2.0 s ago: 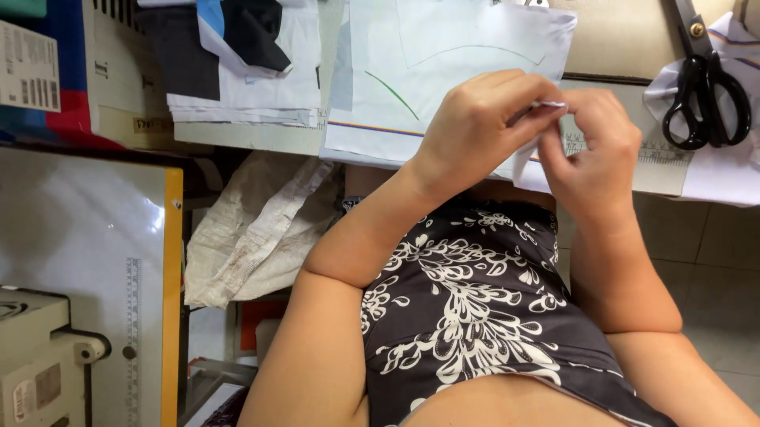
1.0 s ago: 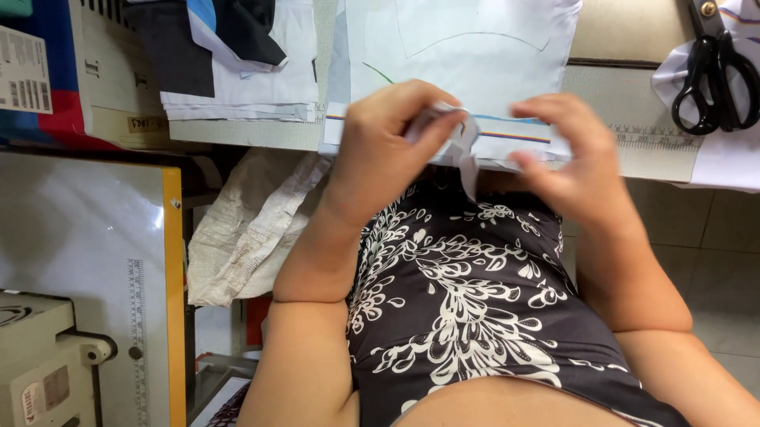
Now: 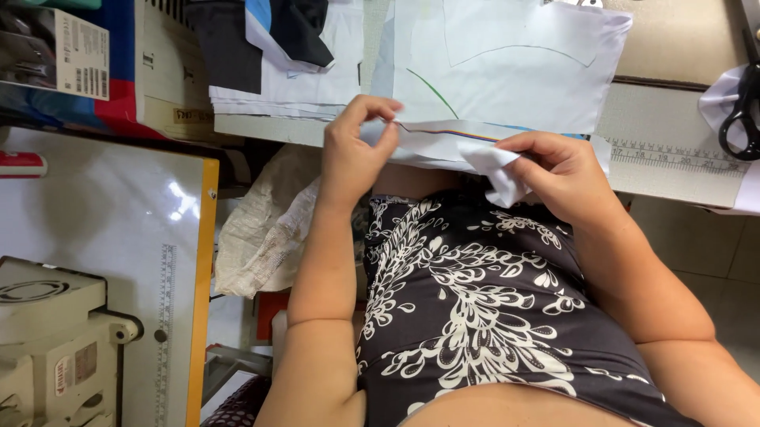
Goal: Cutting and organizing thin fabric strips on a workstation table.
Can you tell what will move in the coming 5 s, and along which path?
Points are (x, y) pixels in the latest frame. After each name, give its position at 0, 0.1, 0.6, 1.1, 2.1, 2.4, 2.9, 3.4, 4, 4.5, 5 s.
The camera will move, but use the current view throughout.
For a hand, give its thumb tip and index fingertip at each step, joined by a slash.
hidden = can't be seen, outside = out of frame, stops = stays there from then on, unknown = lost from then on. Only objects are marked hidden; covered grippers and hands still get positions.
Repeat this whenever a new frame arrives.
black-handled tailor's scissors: (748, 85) (748, 85) (748, 85) (748, 85) (748, 85) (748, 85) (748, 85) (748, 85) (748, 85) outside (674, 268)
white fabric strip with rainbow stripe: (499, 172) (497, 189) (497, 149) (499, 138) (478, 111) (510, 117) (536, 138) (496, 107) (543, 110) (512, 113) (515, 115)
white fabric strip with rainbow stripe: (463, 138) (476, 139) (527, 144) (532, 134) (545, 100) (566, 74) (544, 79) (525, 84) hidden hidden hidden
left hand: (396, 125)/(394, 118) (427, 131)/(427, 114) (476, 121)/(486, 99) (482, 118)/(485, 97) (419, 44)/(417, 16) (489, 53)/(508, 23) (597, 68)/(675, 34) outside (447, 72)/(453, 37) (626, 120)/(621, 115) (622, 128)/(632, 116)
right hand: (506, 164)/(494, 158) (507, 173)/(497, 166) (503, 134)/(507, 131) (515, 119)/(523, 118) (614, 151)/(614, 140) (565, 119)/(576, 98) (523, 172)/(532, 164) (605, 186)/(590, 180) (757, 130)/outside (755, 139)/outside (662, 326)/(648, 296)

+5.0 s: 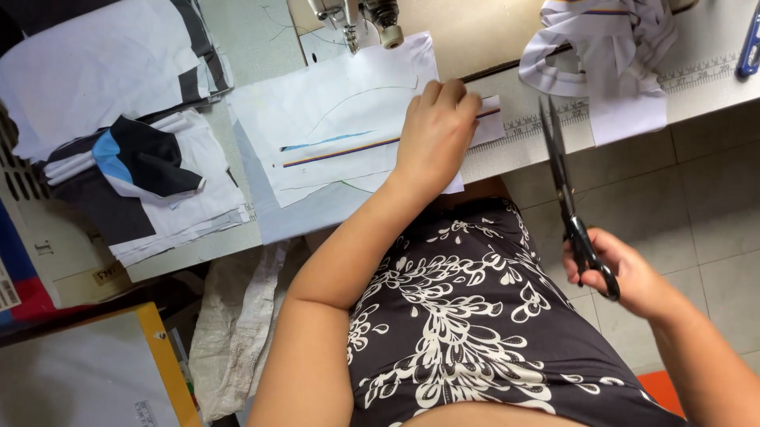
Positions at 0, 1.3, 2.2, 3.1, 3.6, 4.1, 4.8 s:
black-handled tailor's scissors: (572, 219) (500, 201) (500, 196) (540, 50) (474, 95) stops
white fabric strip with rainbow stripe: (386, 145) (393, 145) (395, 144) (362, 152) (380, 153) (358, 159) (369, 171)
small white striped fabric offcut: hidden hidden (501, 123) (501, 123) (493, 124) (514, 92) (514, 92)
left hand: (467, 124)/(467, 113) (482, 126)/(476, 133) (489, 134)/(482, 138) (457, 148)/(453, 129) (288, 165)/(284, 149) (281, 174)/(284, 175) (282, 185)/(277, 184)
right hand: (588, 276)/(571, 250) (514, 225)/(499, 232) (518, 222)/(503, 228) (557, 97)/(586, 70) (511, 111)/(503, 100) (365, 146)/(357, 137) (334, 186)/(321, 166)

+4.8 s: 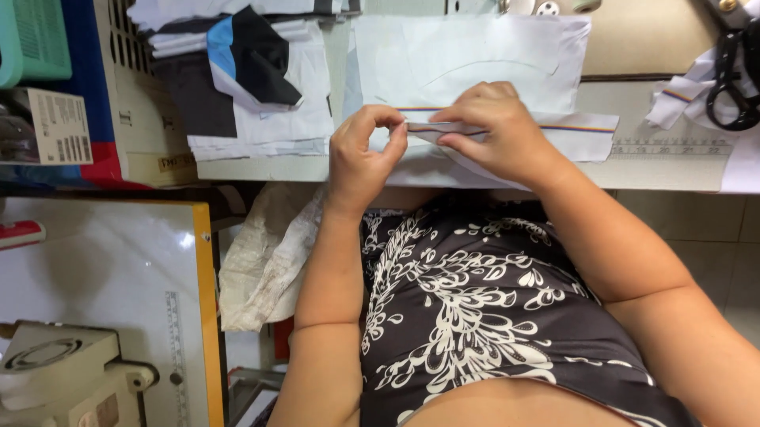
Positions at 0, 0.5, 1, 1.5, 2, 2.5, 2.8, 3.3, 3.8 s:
white fabric strip with rainbow stripe: (499, 136) (463, 167) (451, 168) (446, 168) (446, 165) (461, 168) stops
white fabric strip with rainbow stripe: (433, 109) (433, 109) (433, 109) (433, 109) (433, 109) (499, 123) (504, 124) (511, 126) (501, 90)
left hand: (402, 122)/(400, 119) (359, 147)/(357, 147) (352, 152)/(351, 149) (357, 155)/(343, 135) (356, 151)/(344, 133) (401, 132)/(399, 124) (405, 126)/(405, 122) (409, 128)/(410, 126) (361, 89)/(368, 86)
right hand: (442, 142)/(438, 116) (551, 167)/(558, 163) (534, 165)/(534, 153) (533, 167)/(536, 146) (537, 166)/(541, 139) (609, 123)/(613, 99) (614, 122)/(616, 117) (641, 129)/(629, 107) (635, 95)/(620, 83)

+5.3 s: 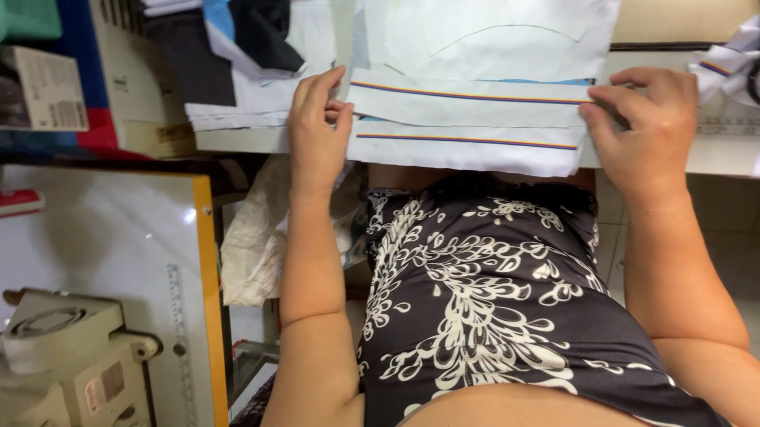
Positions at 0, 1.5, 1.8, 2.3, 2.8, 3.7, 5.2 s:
small white striped fabric offcut: (712, 71) hidden (714, 74) (673, 82) (498, 128) (407, 97) (368, 58)
small white fabric offcut: hidden hidden hidden hidden (499, 134) (372, 90) (321, 104)
left hand: (344, 106)/(344, 72) (348, 104)/(348, 72) (351, 100)/(352, 77) (413, 113)/(422, 94) (501, 127)/(511, 110) (361, 84)/(375, 87) (303, 96)/(324, 95)
right hand: (588, 100)/(594, 93) (628, 86)/(634, 82) (740, 70)/(742, 58) (681, 81)/(686, 81) (529, 121)/(537, 100) (419, 94)/(424, 93) (374, 48)/(374, 49)

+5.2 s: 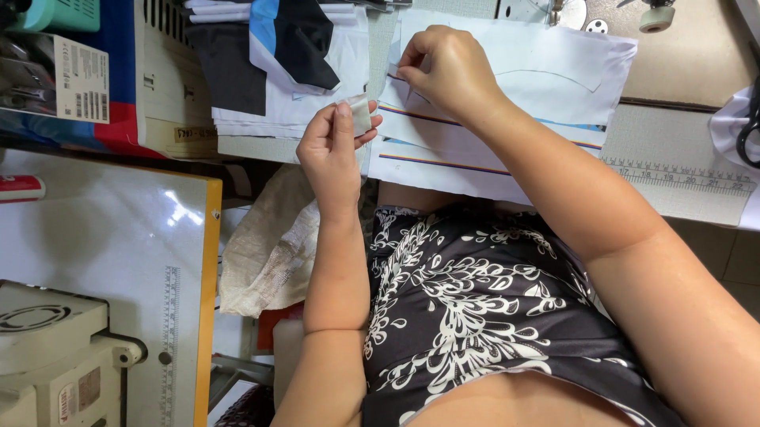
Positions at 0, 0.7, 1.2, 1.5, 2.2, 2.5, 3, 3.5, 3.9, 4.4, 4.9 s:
white fabric strip with rainbow stripe: (475, 173) (475, 173) (475, 173) (475, 173) (489, 177) (510, 178) (525, 164) (520, 158) stops
white fabric strip with rainbow stripe: (451, 126) (451, 126) (451, 126) (451, 126) (507, 134) (527, 134) (543, 121) (538, 114) (549, 109) stops
stack of white fabric panels with curved marking: (511, 95) (511, 95) (511, 95) (511, 95) (510, 101) (536, 103) (546, 96) (544, 93) (543, 86) stops
small white striped fabric offcut: (400, 78) (400, 69) (400, 69) (400, 69) (409, 68) (433, 70) (442, 57) (441, 49) stops
small white fabric offcut: (359, 115) (377, 116) (420, 79) (418, 93) hidden hidden hidden hidden hidden (461, 70) (461, 70)
left hand: (344, 106)/(362, 107) (365, 106)/(380, 112) (367, 105)/(382, 101) (367, 106)/(382, 99) (482, 115)/(476, 54) (505, 118)/(502, 56) (517, 106)/(517, 42) (512, 99)/(513, 38) (491, 126)/(491, 92) (434, 165)/(431, 161) (429, 161)/(429, 156)
right hand: (405, 70)/(406, 72) (400, 72)/(397, 66) (434, 59)/(432, 60) (420, 92)/(422, 90) (546, 105)/(603, 45) (574, 105)/(631, 46) (590, 90)/(642, 24) (562, 112)/(613, 51) (648, 129)/(661, 105) (599, 180)/(608, 179) (603, 176)/(606, 183)

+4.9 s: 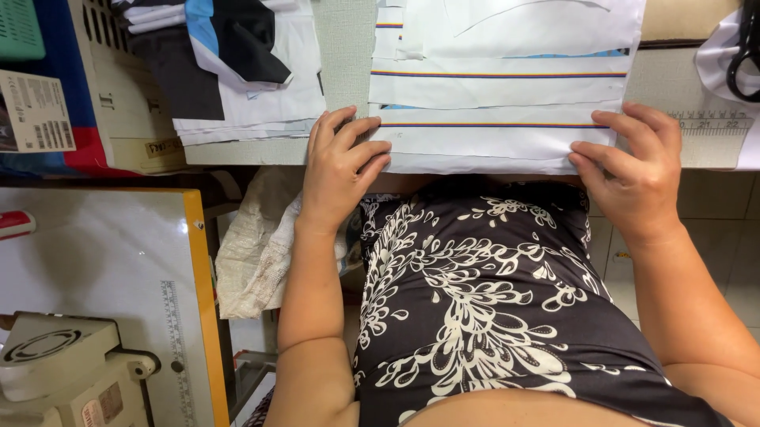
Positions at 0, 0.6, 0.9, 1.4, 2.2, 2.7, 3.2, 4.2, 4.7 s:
black-handled tailor's scissors: (746, 45) (746, 45) (746, 45) outside (734, 243) (695, 197) (739, 145) outside outside
long narrow white fabric strip: hidden (722, 58) (722, 58) (722, 58) (747, 85) (741, 99) (718, 73) (650, 79) (628, 72)
left hand: (387, 152)/(387, 147) (399, 131)/(399, 118) (420, 129)/(424, 114) (563, 162)/(577, 148) (623, 78)/(650, 77) (579, 125)/(599, 136) (538, 112)/(553, 115) (514, 88)/(520, 57) (471, 61)/(484, 27)
right hand: (575, 142)/(579, 150) outside outside (758, 76)/outside outside/(718, 246) (757, 269)/(688, 213) outside/(704, 166) outside outside

